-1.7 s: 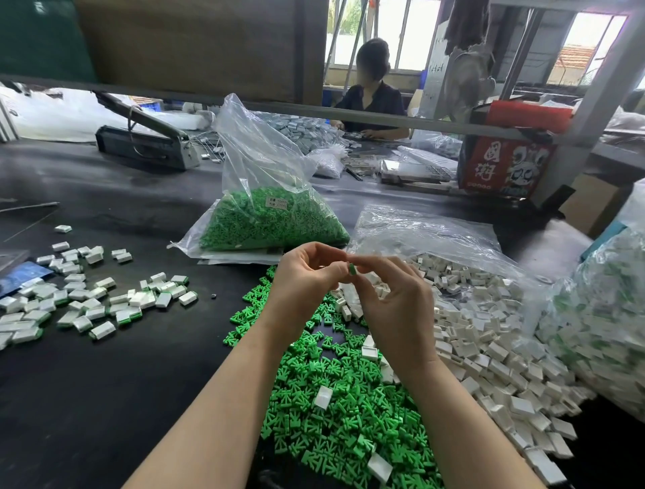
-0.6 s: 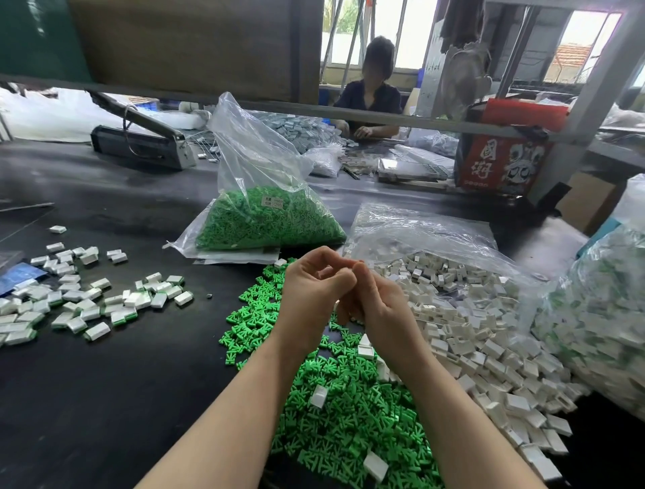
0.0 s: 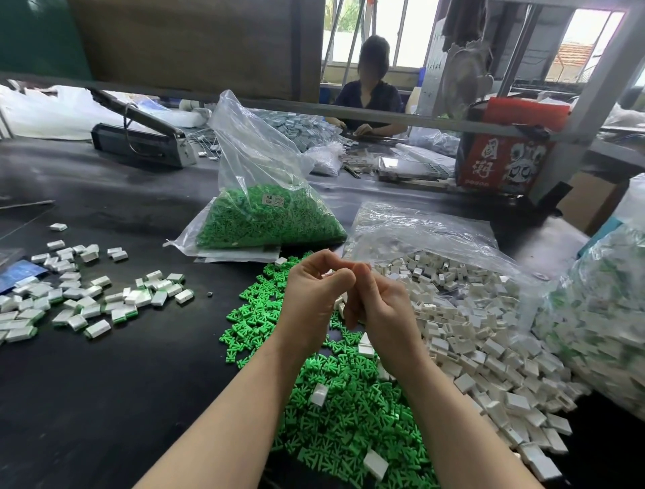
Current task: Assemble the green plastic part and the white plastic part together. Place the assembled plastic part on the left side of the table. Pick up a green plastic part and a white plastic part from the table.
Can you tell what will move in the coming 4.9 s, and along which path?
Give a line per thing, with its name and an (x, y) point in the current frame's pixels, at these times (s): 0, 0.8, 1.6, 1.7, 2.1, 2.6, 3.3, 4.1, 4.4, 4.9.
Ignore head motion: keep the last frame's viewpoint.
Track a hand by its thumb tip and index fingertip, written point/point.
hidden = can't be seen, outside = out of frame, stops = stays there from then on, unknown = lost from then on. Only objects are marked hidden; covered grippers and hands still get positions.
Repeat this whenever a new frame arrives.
white plastic housing: hidden hidden (359, 264) (359, 264) (229, 279) (215, 286) (194, 296) stops
left hand: (360, 278)/(353, 276) (356, 281)/(349, 279) (353, 265)/(358, 260) (354, 265)/(359, 259) (229, 273)/(226, 276) (211, 277)/(217, 274) (340, 314)/(341, 309) (347, 273)/(350, 262) (347, 269)/(346, 262) (352, 266)/(352, 259)
right hand: (359, 262)/(337, 298) (357, 262)/(334, 298) (367, 267)/(352, 297) (369, 266)/(352, 296) (379, 269)/(369, 303) (348, 316)/(350, 317) (326, 349)/(341, 334) (360, 277)/(363, 268) (359, 269)/(364, 259) (369, 266)/(368, 256)

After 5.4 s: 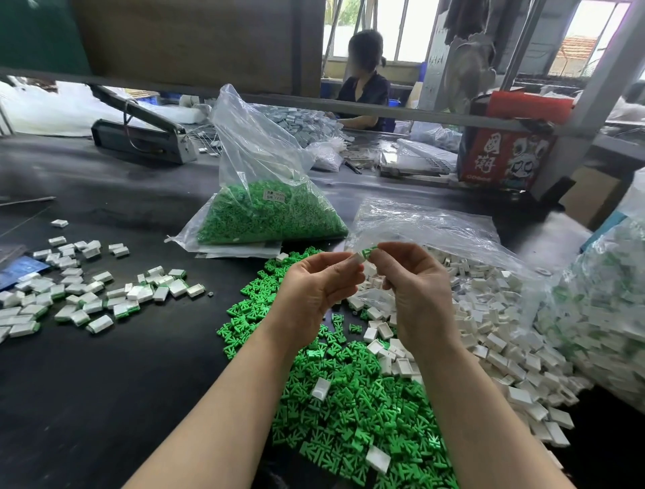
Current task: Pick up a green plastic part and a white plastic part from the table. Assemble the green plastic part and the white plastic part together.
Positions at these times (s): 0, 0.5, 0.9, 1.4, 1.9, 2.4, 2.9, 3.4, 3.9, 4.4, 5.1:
small green plastic clip: (368, 252) (366, 249) (371, 255) (359, 265) (369, 260) (373, 260) (371, 262) (368, 266) (366, 270) (363, 274) hidden
white plastic housing: (359, 257) (357, 256) (354, 256) (351, 263) (362, 259) (367, 262) (367, 264) (368, 270) hidden hidden hidden
left hand: (358, 262)/(359, 258) (358, 261)/(358, 257) (353, 261)/(355, 256) (351, 263)/(352, 253) (363, 262)/(360, 254) (367, 265)/(369, 262) (367, 270)/(369, 260) (366, 271)/(368, 270) (363, 268)/(363, 293) (363, 272)/(375, 286) (361, 275)/(379, 278)
right hand: (373, 256)/(378, 248) (365, 261)/(372, 246) (375, 257)/(371, 242) (363, 265)/(373, 249) (373, 252)/(374, 250) (378, 256)/(377, 249) (378, 260)/(373, 260) (375, 260)/(368, 274) (370, 264)/(363, 288) (367, 266)/(365, 290) (360, 277)/(363, 298)

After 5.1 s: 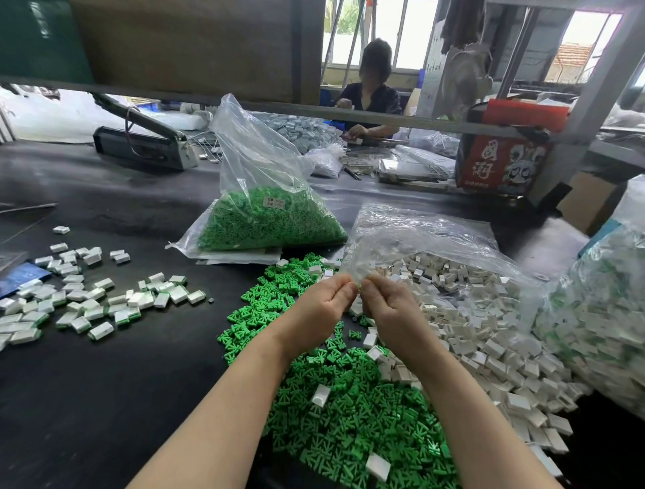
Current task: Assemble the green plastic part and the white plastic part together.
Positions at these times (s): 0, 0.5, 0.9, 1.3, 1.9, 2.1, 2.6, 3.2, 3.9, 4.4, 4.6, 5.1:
small green plastic clip: hidden hidden hidden hidden (358, 283) (359, 283) (357, 284) (364, 272) (368, 275) (368, 266) (371, 264) (364, 257)
left hand: (361, 282)/(378, 284) (358, 283)/(376, 289) (358, 287)/(372, 297) (358, 292)/(370, 301) (357, 278)/(365, 293) (353, 280)/(364, 294) (353, 282)/(360, 302) (361, 273)/(365, 294) (369, 270)/(390, 264) (364, 267)/(370, 283) (371, 264)/(383, 276) (365, 259)/(373, 259)
right hand: (360, 283)/(363, 304) (358, 284)/(361, 306) (356, 285)/(356, 307) (354, 290)/(352, 312) (351, 290)/(353, 296) (353, 286)/(355, 294) (354, 286)/(357, 297) (377, 256)/(330, 258) (376, 264)/(358, 268) (380, 260)/(343, 252) (378, 254)/(341, 258) (367, 250)/(336, 268)

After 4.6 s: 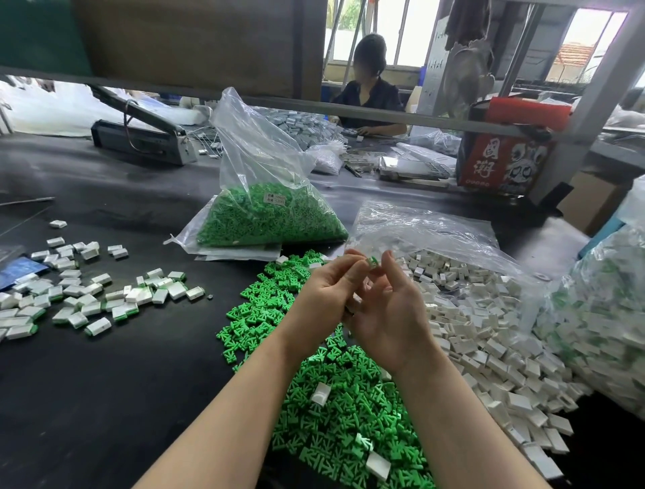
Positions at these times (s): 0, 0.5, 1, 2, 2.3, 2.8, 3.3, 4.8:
left hand: (373, 262)/(385, 274) (366, 257)/(375, 256) (363, 255)/(372, 250) (357, 269)/(372, 257) (359, 270)/(372, 262) (358, 275)/(367, 266) stops
right hand: (380, 252)/(342, 256) (368, 248)/(338, 266) (368, 253)/(352, 267) (354, 264)/(341, 283) (356, 261)/(340, 287) (356, 262)/(349, 298) (354, 266)/(350, 300) (352, 268)/(352, 307)

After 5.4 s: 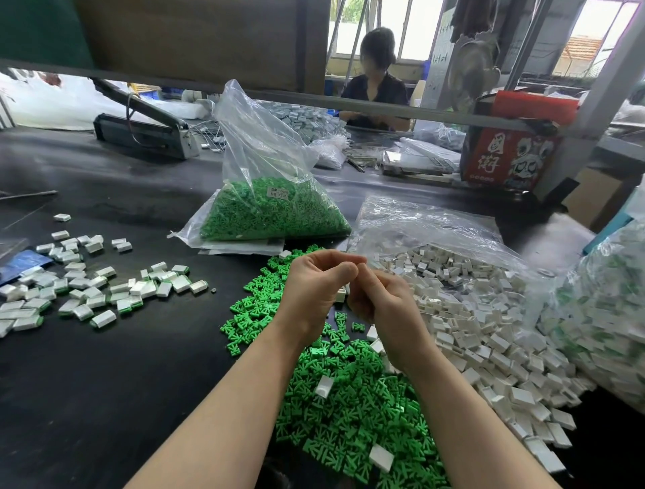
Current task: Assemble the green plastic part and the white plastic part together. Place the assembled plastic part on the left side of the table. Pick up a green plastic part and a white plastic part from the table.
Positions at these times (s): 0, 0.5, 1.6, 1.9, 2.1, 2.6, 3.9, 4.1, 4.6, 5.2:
white plastic housing: hidden (360, 255) (206, 270) (192, 277) (183, 283) stops
small green plastic clip: (358, 327) (358, 327) (358, 327) (358, 327) (358, 327) hidden (374, 252) stops
white plastic housing: hidden hidden (340, 295) (340, 295) (340, 295) hidden (351, 253) (352, 259) (353, 256) (357, 254)
left hand: (356, 273)/(367, 263) (366, 257)/(371, 246) (201, 264)/(201, 268) (221, 256)/(227, 251) (313, 273)/(319, 272) (348, 302)/(343, 290) (351, 264)/(355, 243) (353, 260)/(356, 248) (359, 261)/(359, 247) (349, 256)/(357, 246)
right hand: (355, 264)/(357, 301) (368, 262)/(352, 285) (377, 279)/(372, 303) (363, 307)/(361, 310) (362, 307)/(359, 311) (348, 319)/(355, 318) (373, 257)/(377, 249) (372, 259)/(375, 249) (370, 261)/(377, 253) (374, 258)/(372, 249)

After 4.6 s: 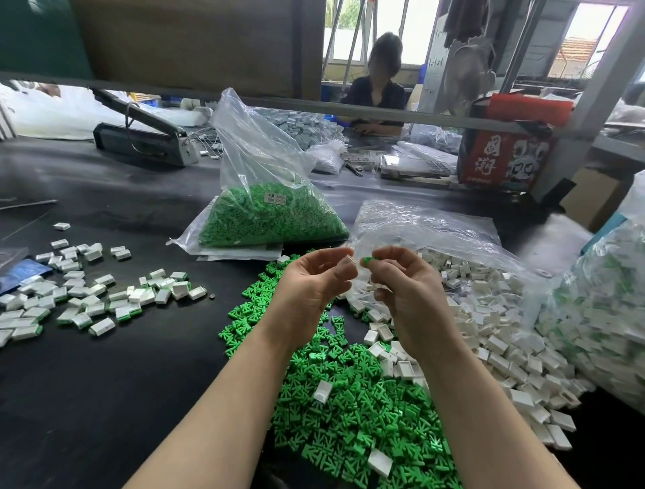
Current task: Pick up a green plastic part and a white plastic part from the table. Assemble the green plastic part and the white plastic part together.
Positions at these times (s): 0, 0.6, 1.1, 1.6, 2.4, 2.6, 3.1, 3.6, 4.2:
small green plastic clip: (365, 261) (366, 257) (359, 262) (355, 275) (360, 274) (359, 279) hidden hidden (356, 271)
white plastic housing: (349, 260) (353, 258) (353, 264) (351, 276) (353, 281) (354, 283) (355, 286) hidden hidden
left hand: (355, 265)/(355, 251) (345, 260)/(353, 250) (353, 268)/(358, 256) (353, 283)/(355, 273) (357, 275)/(361, 295) (355, 279)/(353, 295) (356, 285)/(348, 303) (358, 278)/(353, 296) (353, 268)/(356, 300)
right hand: (366, 265)/(373, 257) (370, 262)/(368, 253) (366, 263)/(364, 259) (357, 277)/(356, 274) (361, 269)/(368, 295) (360, 276)/(368, 298) (356, 283)/(363, 305) (356, 274)/(357, 298) (345, 282)/(356, 281)

